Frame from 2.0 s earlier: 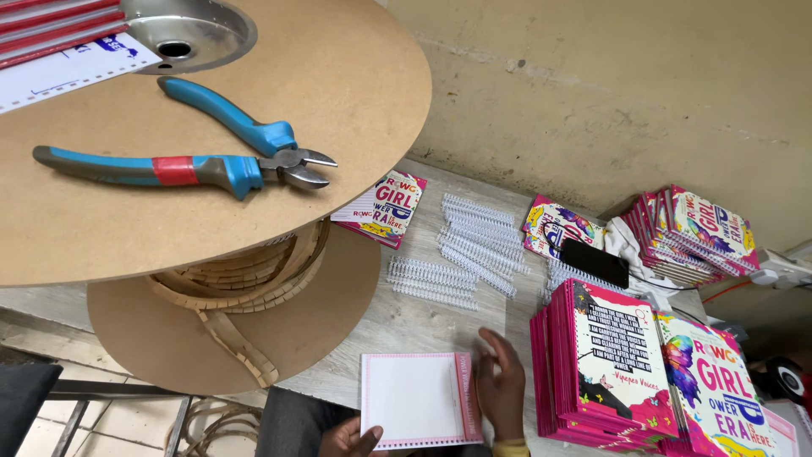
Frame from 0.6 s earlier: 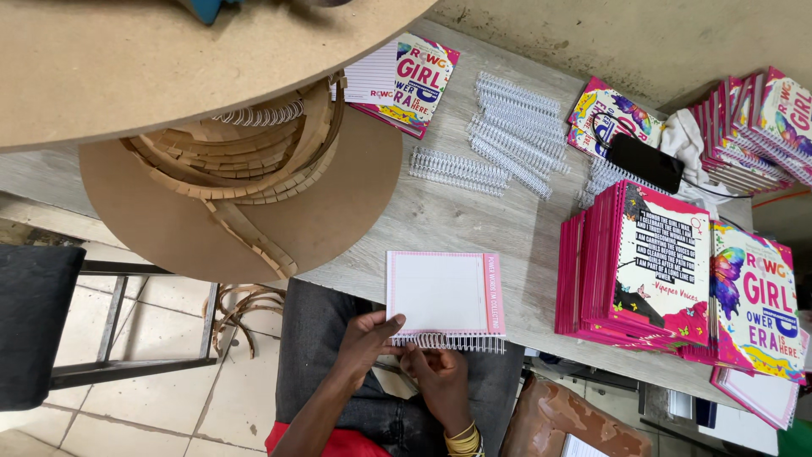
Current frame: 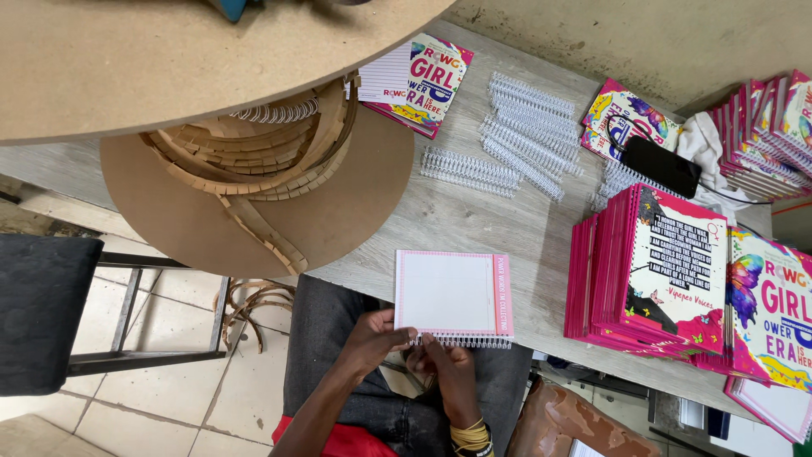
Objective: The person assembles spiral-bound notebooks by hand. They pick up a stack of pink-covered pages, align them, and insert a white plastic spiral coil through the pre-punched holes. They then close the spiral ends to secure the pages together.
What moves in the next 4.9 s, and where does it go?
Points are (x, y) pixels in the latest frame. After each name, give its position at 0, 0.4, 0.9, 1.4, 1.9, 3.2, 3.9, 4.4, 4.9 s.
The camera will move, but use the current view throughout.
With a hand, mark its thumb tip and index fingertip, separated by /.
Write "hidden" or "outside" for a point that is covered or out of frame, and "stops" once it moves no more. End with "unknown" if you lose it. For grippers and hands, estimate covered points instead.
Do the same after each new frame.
pink-bordered stack of punched pages: (453, 294) (453, 296) (455, 295) (454, 296) (450, 295) (441, 289) (444, 290) (513, 276) (514, 255)
white spiral binding coil: (457, 340) (458, 342) (458, 339) (458, 341) (452, 340) (430, 332) (440, 336) (546, 331) (496, 321)
left hand: (418, 339)/(420, 322) (421, 342)/(423, 332) (424, 343)/(426, 341) (425, 340)/(428, 337) (423, 333)/(422, 334) (401, 335)/(403, 324) (410, 330)/(411, 336) (432, 332)/(426, 309) (425, 327)/(426, 327)
right hand: (427, 342)/(417, 368) (429, 339)/(420, 351) (440, 344)/(431, 346) (443, 344)/(436, 348) (464, 347)/(459, 349) (495, 339)/(476, 372) (437, 371)/(438, 369) (564, 323)/(554, 299) (506, 319)/(504, 306)

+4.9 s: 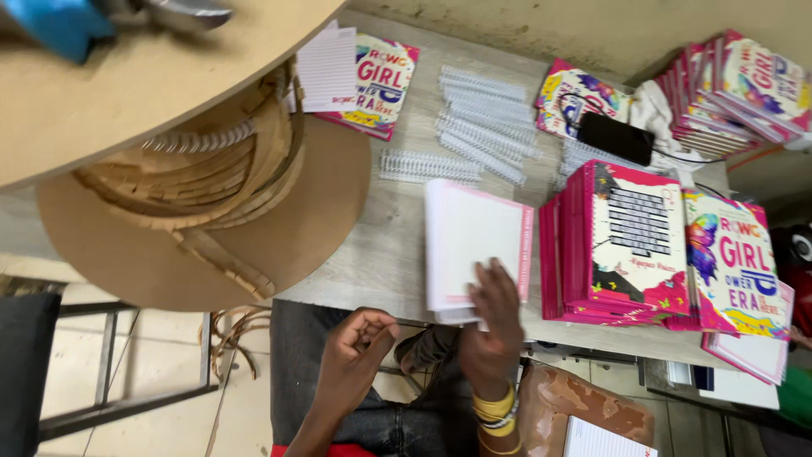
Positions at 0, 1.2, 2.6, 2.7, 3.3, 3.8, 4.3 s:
pink-bordered stack of punched pages: (477, 248) (428, 271) stops
white spiral binding coil: (467, 317) (432, 319) (432, 319) (432, 319) (432, 319) (432, 319) (421, 316)
pink notebook cover with quote: (638, 236) (633, 235) (630, 292) (625, 289) (547, 295) (473, 269) (533, 305)
left hand: (398, 335)/(399, 336) (595, 306)/(619, 291) (597, 339)/(603, 340) (594, 349)/(599, 340) (514, 310)/(505, 297) (425, 291)/(411, 272) (392, 319)/(395, 347)
right hand: (478, 312)/(472, 301) (703, 333)/(712, 321) (694, 370)/(663, 339) (680, 363)/(652, 340) (552, 318)/(551, 291) (480, 294)/(477, 283) (536, 328)/(545, 288)

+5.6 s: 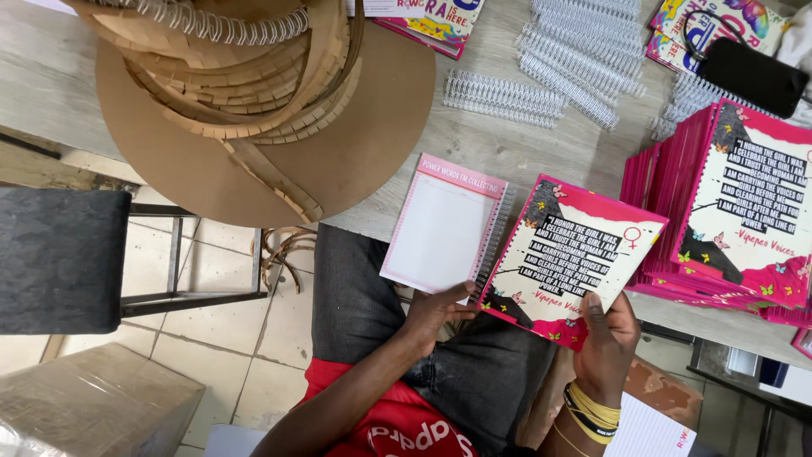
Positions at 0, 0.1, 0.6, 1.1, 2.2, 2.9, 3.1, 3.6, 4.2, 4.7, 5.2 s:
pink notebook cover with quote: (571, 263) (554, 265) (537, 264) (530, 244) outside hidden hidden hidden hidden hidden hidden
pink-bordered stack of punched pages: (650, 432) (650, 432) (650, 432) (650, 432) (650, 432) (650, 432) (661, 439) (644, 444) (615, 362) (524, 252) (513, 244)
left hand: (473, 294)/(469, 287) (472, 294)/(467, 284) (474, 293)/(469, 284) (472, 297)/(468, 256) (477, 276)/(479, 254) (471, 277)/(481, 256) (473, 277)/(480, 258) (470, 278)/(482, 257) (552, 355)/(557, 295) (478, 237)/(479, 232) (475, 245)/(475, 231)
right hand: (590, 303)/(594, 279) (580, 300)/(581, 278) (567, 288)/(560, 289) (543, 281)/(548, 261) outside (784, 398)/(783, 393) (627, 424)/(655, 378) (619, 432)/(630, 406) (611, 348)/(616, 330) (534, 248)/(537, 236) (524, 258)/(529, 243)

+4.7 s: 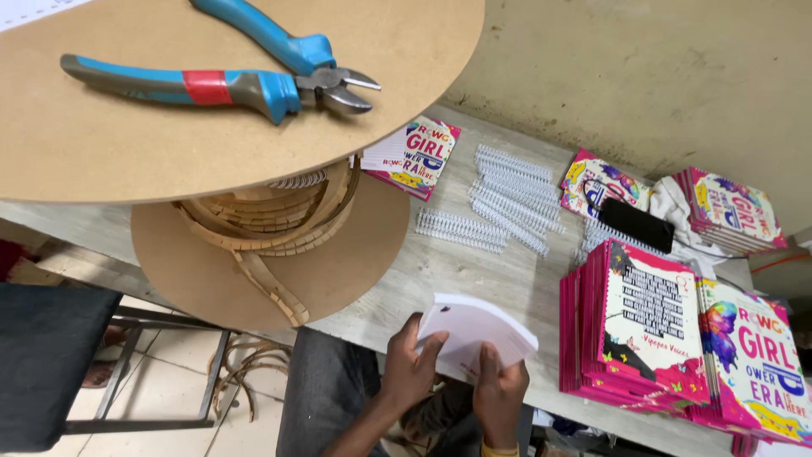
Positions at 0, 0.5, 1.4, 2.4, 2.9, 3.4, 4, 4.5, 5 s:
pink-bordered stack of punched pages: (475, 336) (466, 330) (470, 360) (468, 333) (416, 338) (403, 342) (434, 326) stops
white spiral binding coil: (459, 240) (459, 240) (459, 240) (459, 240) (459, 240) (456, 260) (494, 401) (457, 387) (464, 393)
left hand: (443, 337)/(445, 334) (441, 346)/(441, 336) (422, 341)/(393, 303) (428, 326)/(419, 332) (399, 375)/(404, 365) (402, 375)/(411, 367) (417, 384)/(425, 385) (416, 381)/(420, 383) (419, 393)/(425, 383)
right hand: (492, 351)/(494, 343) (484, 361)/(488, 349) (508, 389)/(514, 356) (505, 364)/(504, 363) (496, 298)/(489, 280) (466, 277)/(478, 272) (488, 413)/(479, 429) (430, 396)/(433, 431) (430, 400)/(440, 436)

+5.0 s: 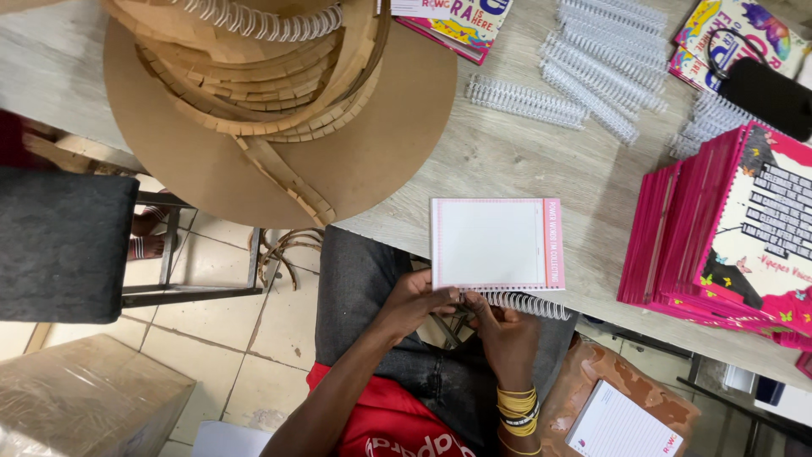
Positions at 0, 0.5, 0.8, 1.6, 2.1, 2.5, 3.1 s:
pink-bordered stack of punched pages: (496, 245) (493, 246) (490, 247) (485, 246) (476, 245) stops
white spiral binding coil: (510, 302) (499, 295) (491, 297) (476, 296) (462, 292) stops
left hand: (460, 299)/(465, 286) (459, 305)/(460, 305) (452, 295)/(450, 299) (441, 285)/(434, 292) (431, 279)/(425, 287) (427, 283)/(422, 282) (426, 276)/(418, 284)
right hand: (471, 305)/(479, 339) (470, 290)/(476, 325) (489, 297)/(493, 318) (493, 301)/(499, 324) (520, 309)/(511, 313) (533, 293)/(506, 321) (506, 298)/(495, 312)

